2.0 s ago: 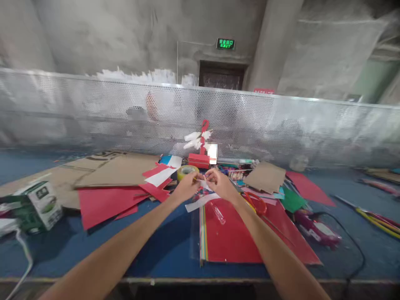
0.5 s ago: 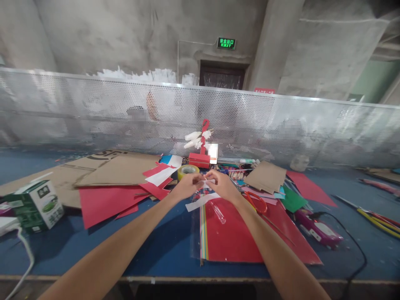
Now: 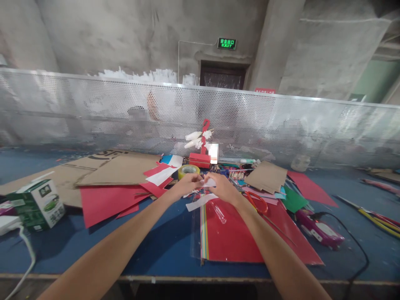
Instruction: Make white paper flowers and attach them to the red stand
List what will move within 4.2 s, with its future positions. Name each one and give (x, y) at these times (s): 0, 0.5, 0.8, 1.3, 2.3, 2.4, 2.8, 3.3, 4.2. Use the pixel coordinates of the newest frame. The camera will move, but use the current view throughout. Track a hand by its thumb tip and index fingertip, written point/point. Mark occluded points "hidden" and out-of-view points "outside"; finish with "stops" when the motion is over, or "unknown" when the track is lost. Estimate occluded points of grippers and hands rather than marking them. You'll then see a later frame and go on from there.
white paper strip: (209, 182) (204, 182) (205, 180) (205, 181) (204, 176) (204, 176) (199, 170) (202, 180) (202, 178)
left hand: (207, 183)/(201, 185) (203, 183)/(201, 184) (204, 182)/(202, 184) (205, 181)/(202, 183) (202, 176)/(201, 179) (202, 175)/(201, 179) (200, 171)/(199, 173) (203, 174)/(200, 172) (205, 174)/(203, 176)
right hand: (208, 187)/(204, 183) (206, 181)/(205, 182) (207, 179)/(205, 180) (207, 179)/(204, 181) (209, 176)/(209, 176) (209, 176)/(210, 176) (206, 184)/(207, 178) (205, 182)/(205, 181) (208, 178)/(207, 180)

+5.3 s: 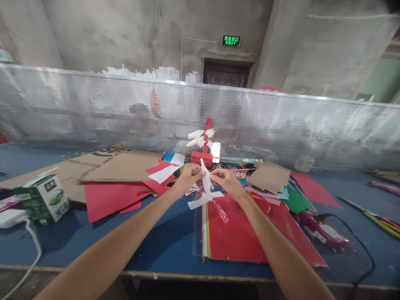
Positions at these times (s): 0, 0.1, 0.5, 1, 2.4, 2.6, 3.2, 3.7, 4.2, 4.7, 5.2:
white paper strip: (206, 178) (206, 178) (206, 177) (206, 178) (207, 177) (206, 179) (209, 175) (222, 172) (219, 169) (214, 170) (208, 175)
torn white paper strip: hidden hidden hidden hidden hidden hidden (198, 172) (189, 168) (192, 206) (187, 209) (183, 209)
left hand: (208, 173)/(206, 173) (209, 175)/(206, 173) (208, 177)/(204, 172) (209, 178)/(205, 173) (208, 178)/(204, 177) (208, 180)/(205, 179) (193, 171)/(194, 172) (190, 163)/(191, 165) (188, 202)/(190, 196) (186, 212)/(187, 209) (180, 208)/(187, 206)
right hand: (211, 177)/(210, 179) (211, 177)/(210, 178) (211, 177)/(210, 178) (211, 177)/(210, 179) (211, 176)/(212, 178) (206, 181)/(210, 180) (216, 176)/(216, 175) (225, 168)/(225, 169) (223, 168)/(221, 169) (218, 171)/(218, 172) (213, 177)/(213, 178)

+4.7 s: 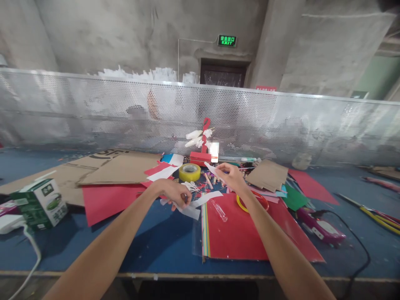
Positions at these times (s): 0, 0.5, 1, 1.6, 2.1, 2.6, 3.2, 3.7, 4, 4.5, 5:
white paper strip: (212, 170) (207, 175) (206, 177) (205, 185) (206, 186) (208, 186) (209, 185) (211, 183) (211, 177) stops
left hand: (185, 212)/(186, 209) (179, 208)/(186, 206) (179, 204)/(183, 204) (204, 184)/(206, 180) (207, 184)/(204, 184) (206, 187)/(203, 189) (205, 185)/(203, 187) (203, 189)/(203, 189) (206, 186)/(206, 188) (207, 185)/(207, 183) (208, 186)/(206, 181)
right hand: (216, 170)/(216, 171) (211, 177)/(211, 178) (209, 178)/(210, 179) (204, 186)/(206, 187) (205, 184)/(208, 183) (209, 190)/(205, 186) (213, 188)/(205, 185) (207, 182)/(206, 183) (210, 177)/(210, 178) (212, 174)/(212, 175) (212, 173)/(212, 175)

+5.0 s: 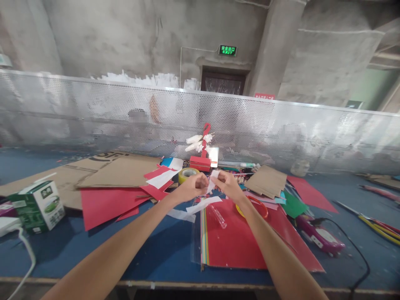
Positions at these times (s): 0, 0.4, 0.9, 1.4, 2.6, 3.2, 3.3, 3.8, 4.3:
white paper strip: (212, 181) (212, 179) (204, 185) stops
left hand: (208, 191)/(206, 186) (208, 190)/(212, 187) (204, 182)/(204, 181) (203, 182)/(202, 179) (199, 184)/(200, 186) (204, 184)/(203, 188) stops
right hand: (212, 178)/(212, 180) (211, 181)/(211, 179) (208, 186)/(205, 179) (205, 190)/(205, 188) (211, 183)/(210, 182) (209, 187)/(208, 183) (210, 187)/(209, 183) (209, 189)/(205, 188) (208, 183)/(205, 185)

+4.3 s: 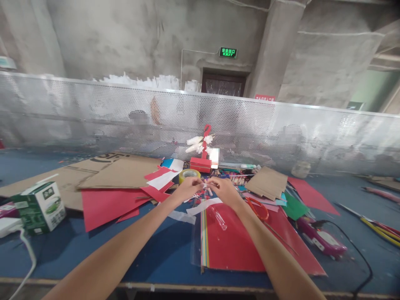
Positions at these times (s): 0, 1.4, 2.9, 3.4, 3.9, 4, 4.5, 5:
right hand: (208, 184)/(205, 186) (211, 181)/(210, 187) (209, 182)/(211, 194) (207, 185)/(207, 189) (208, 186)/(206, 188) (209, 185)/(208, 185) (208, 182)/(213, 194) (207, 185)/(206, 181)

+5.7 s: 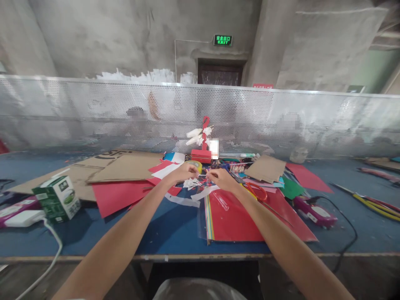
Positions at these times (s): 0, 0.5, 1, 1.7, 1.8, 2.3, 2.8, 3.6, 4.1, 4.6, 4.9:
white paper strip: (205, 193) (205, 193) (204, 193) (206, 181) (206, 182) (207, 175) (205, 173) (209, 172) (210, 172) (211, 170) (208, 169)
left hand: (198, 177)/(198, 176) (191, 179)/(194, 172) (202, 188)/(203, 186) (208, 181)/(207, 180) (209, 181)/(209, 179) (211, 176)/(208, 175) (209, 172)/(204, 171) (210, 172)/(207, 172) (208, 169)/(205, 170) (209, 168)/(206, 165) (205, 164)/(204, 161)
right hand: (208, 175)/(209, 182) (210, 180)/(209, 182) (213, 188)/(210, 188) (212, 174)/(212, 171) (211, 175)/(212, 171) (212, 170)/(214, 163) (210, 172)/(211, 163) (212, 173)/(212, 163) (213, 173)/(213, 163) stops

